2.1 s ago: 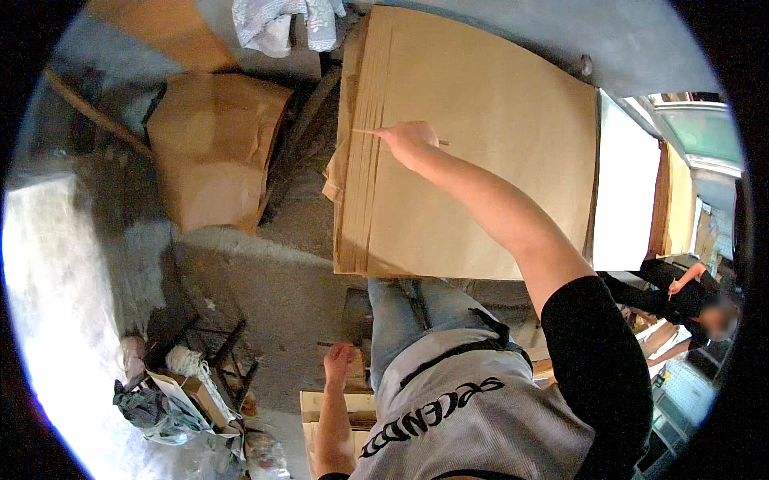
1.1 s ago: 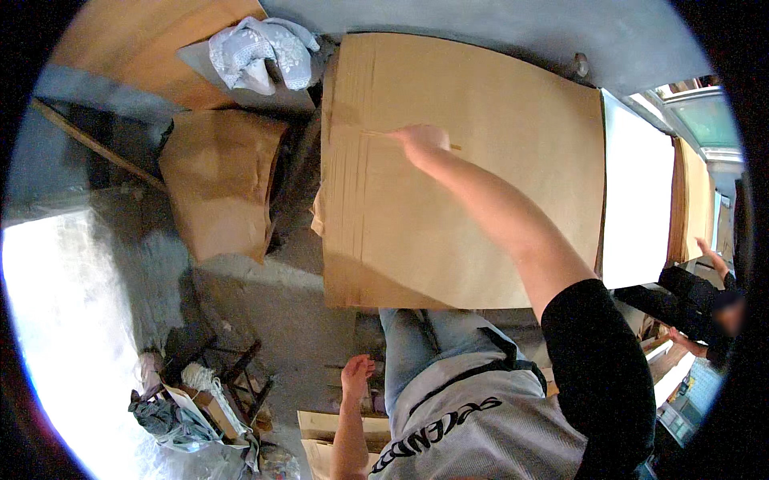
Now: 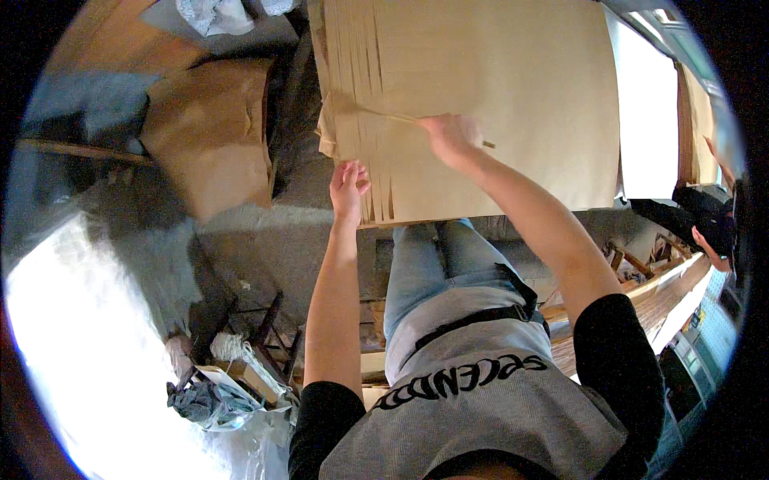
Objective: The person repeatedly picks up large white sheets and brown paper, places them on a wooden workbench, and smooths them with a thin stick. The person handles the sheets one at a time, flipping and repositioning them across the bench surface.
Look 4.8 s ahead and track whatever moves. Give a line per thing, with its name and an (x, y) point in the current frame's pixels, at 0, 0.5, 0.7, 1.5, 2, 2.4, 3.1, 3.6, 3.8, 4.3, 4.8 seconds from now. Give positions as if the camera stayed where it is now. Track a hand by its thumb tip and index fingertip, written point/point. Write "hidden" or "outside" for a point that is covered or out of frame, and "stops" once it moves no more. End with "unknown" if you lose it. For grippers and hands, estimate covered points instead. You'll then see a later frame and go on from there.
thin wooden stick: (430, 124) (465, 121) (535, 149) (565, 220) (563, 218) (620, 209) (630, 190) (676, 182) (634, 187) (405, 221) (528, 212)
large brown paper sheets: (487, 96) (487, 108) (481, 111) (457, 118) (471, 105) (469, 96) (471, 93) (462, 86) (460, 79) (343, 105) (545, 189)
large white sheet: (646, 114) (646, 114) (646, 114) (646, 114) (646, 114) (646, 114) (646, 114) (660, 118) (652, 128) (506, 113) (493, 98)
left hand: (355, 165)/(356, 163) (369, 169)/(370, 165) (392, 215)/(398, 200) (430, 214)/(433, 218) (426, 212)/(429, 216) (416, 214)/(418, 220) (432, 215)/(434, 221) (445, 216)/(445, 219) (454, 213)/(453, 219) (454, 214)/(459, 217) (454, 218)/(458, 224)
right hand: (435, 130)/(420, 123) (471, 130)/(467, 118) (536, 158)/(534, 153) (563, 212)/(555, 220) (555, 214)/(550, 222) (613, 205)/(611, 207) (622, 193)/(623, 197) (675, 175)/(667, 173) (626, 157)/(623, 152) (418, 230)/(419, 216) (532, 201)/(526, 204)

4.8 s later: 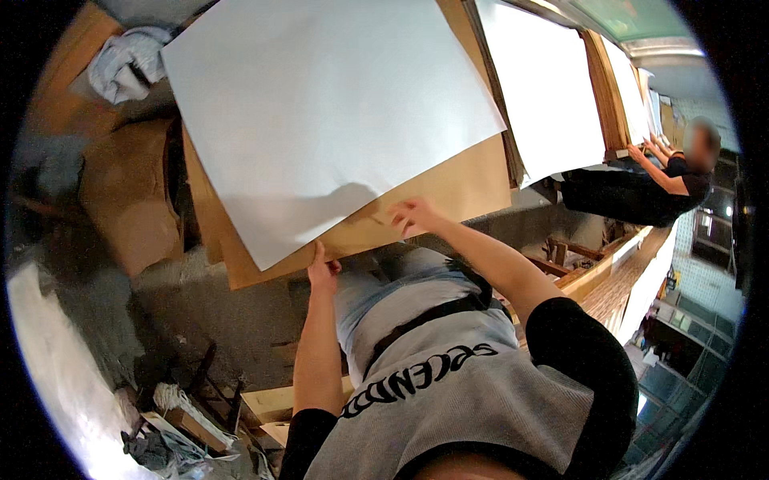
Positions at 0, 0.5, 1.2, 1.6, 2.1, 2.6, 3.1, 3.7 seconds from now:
thin wooden stick: (394, 221) (469, 153) (492, 195) (504, 218) (507, 226) (492, 226) (477, 225) (470, 214)
large brown paper sheets: (439, 198) (401, 215) (399, 217) (224, 210) (233, 216) (220, 201) (208, 167) (248, 71)
large white sheet: (330, 114) (331, 119) (326, 115) (357, 146) (364, 161) (367, 152) (361, 147) (384, 123)
left hand: (319, 243)/(328, 249) (309, 246)/(318, 252) (321, 253)/(324, 256) (278, 267)/(289, 267) (265, 261)/(273, 262) (269, 263)/(277, 264) (272, 261)/(281, 263) (222, 226)/(232, 229)
right hand: (395, 208)/(393, 213) (459, 137)/(459, 143) (476, 136)/(474, 144) (507, 191)/(505, 196) (505, 201)/(503, 210) (507, 222)/(509, 223) (468, 215)/(464, 226) (462, 217)/(456, 224)

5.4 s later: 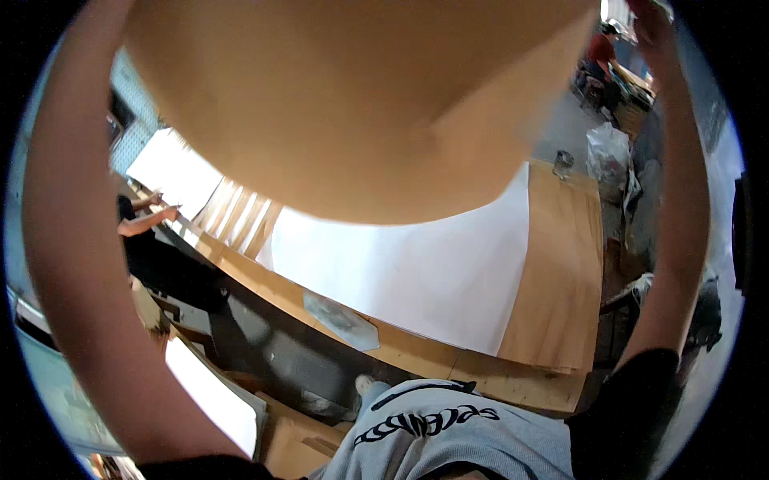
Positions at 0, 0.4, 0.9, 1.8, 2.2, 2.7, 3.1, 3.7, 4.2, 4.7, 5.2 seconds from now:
thin wooden stick: hidden hidden (513, 354) (514, 357) (513, 359) (509, 360) (514, 360) (511, 361) (499, 359) (502, 373) (477, 335)
large brown paper sheets: (361, 96) (479, 90) (331, 180) (324, 191) (323, 200) (320, 204) (317, 203) (313, 212) (317, 190) stops
large white sheet: hidden (508, 44) (441, 221) (427, 222) (419, 226) (416, 231) (418, 229) (425, 240) (434, 247) (434, 253) (416, 235)

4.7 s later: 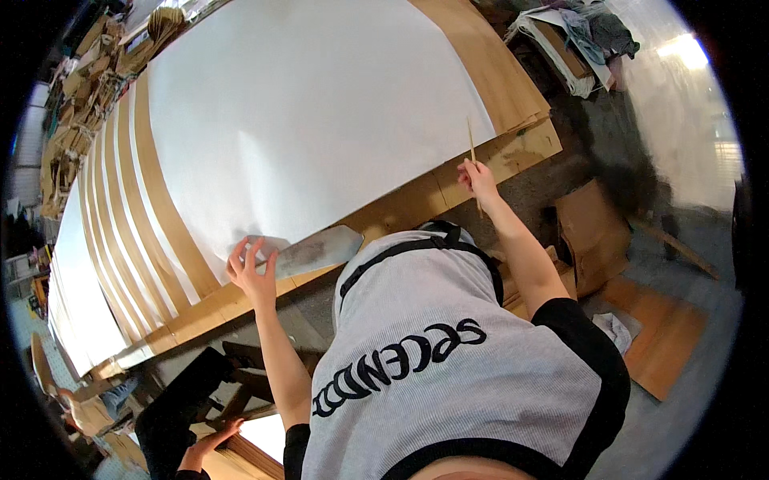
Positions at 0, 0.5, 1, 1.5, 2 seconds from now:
thin wooden stick: (475, 166) (425, 153) (374, 252) (465, 324) (543, 327)
large white sheet: (312, 120) (279, 122) (279, 122) (279, 122) hidden
left hand: (272, 254)/(261, 244) (266, 255)/(255, 245) (429, 298)/(424, 297) (518, 278)/(516, 275) (548, 231)/(543, 229)
right hand: (466, 160)/(461, 168) (435, 158)/(432, 165) (385, 240)/(387, 240) (465, 317)/(461, 317) (544, 326)/(547, 325)

